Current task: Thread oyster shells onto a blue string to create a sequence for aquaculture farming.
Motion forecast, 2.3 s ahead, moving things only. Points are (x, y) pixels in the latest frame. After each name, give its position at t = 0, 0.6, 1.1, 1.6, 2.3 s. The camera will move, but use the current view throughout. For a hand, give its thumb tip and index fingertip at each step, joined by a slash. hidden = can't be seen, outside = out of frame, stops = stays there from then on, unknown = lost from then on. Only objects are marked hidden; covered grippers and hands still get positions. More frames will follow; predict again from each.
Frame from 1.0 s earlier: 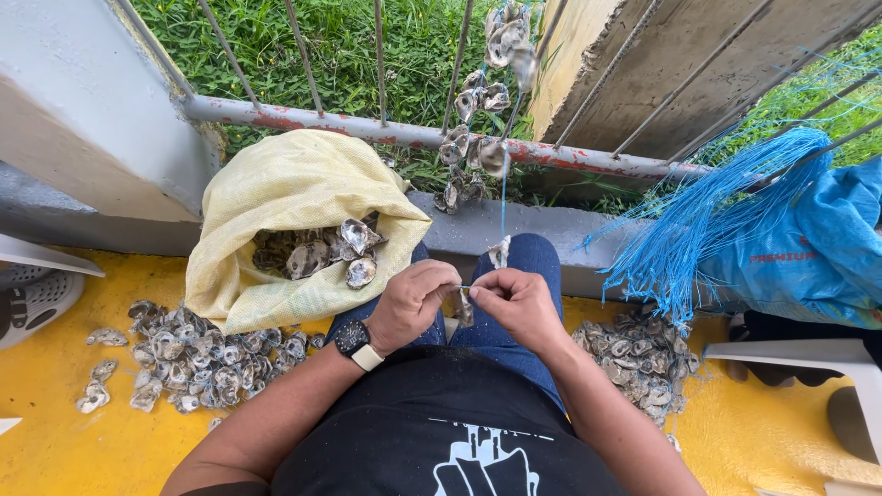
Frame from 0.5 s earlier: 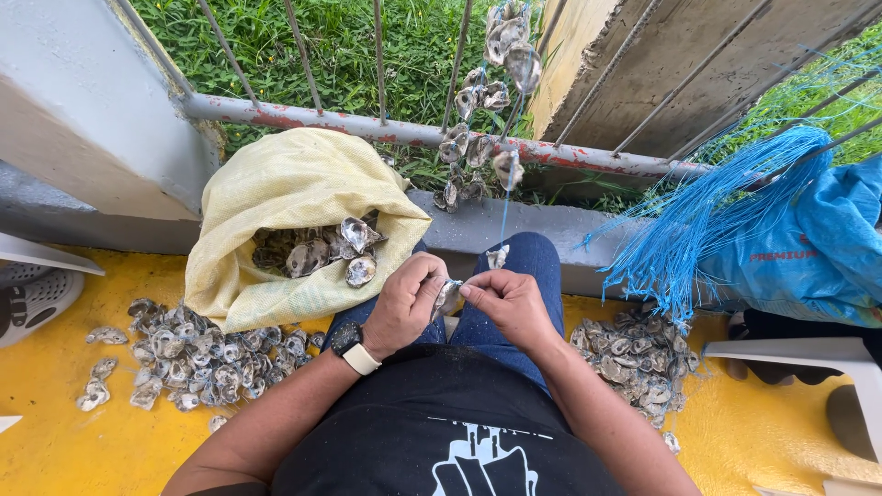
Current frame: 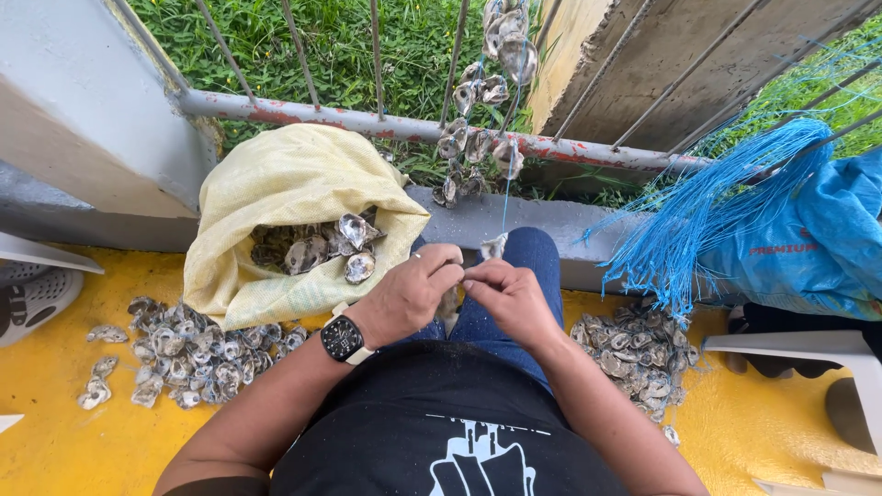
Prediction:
blue string with threaded oyster shells: (506, 204) (497, 202) (479, 210) (497, 205) (505, 204)
left hand: (448, 287)/(455, 280) (450, 292)/(449, 287) (453, 307)/(461, 295) (454, 291)/(456, 285) (453, 290)/(454, 291)
right hand: (468, 287)/(463, 283) (466, 290)/(463, 288) (466, 305)/(465, 302) (469, 299)/(468, 297) (465, 295)/(464, 294)

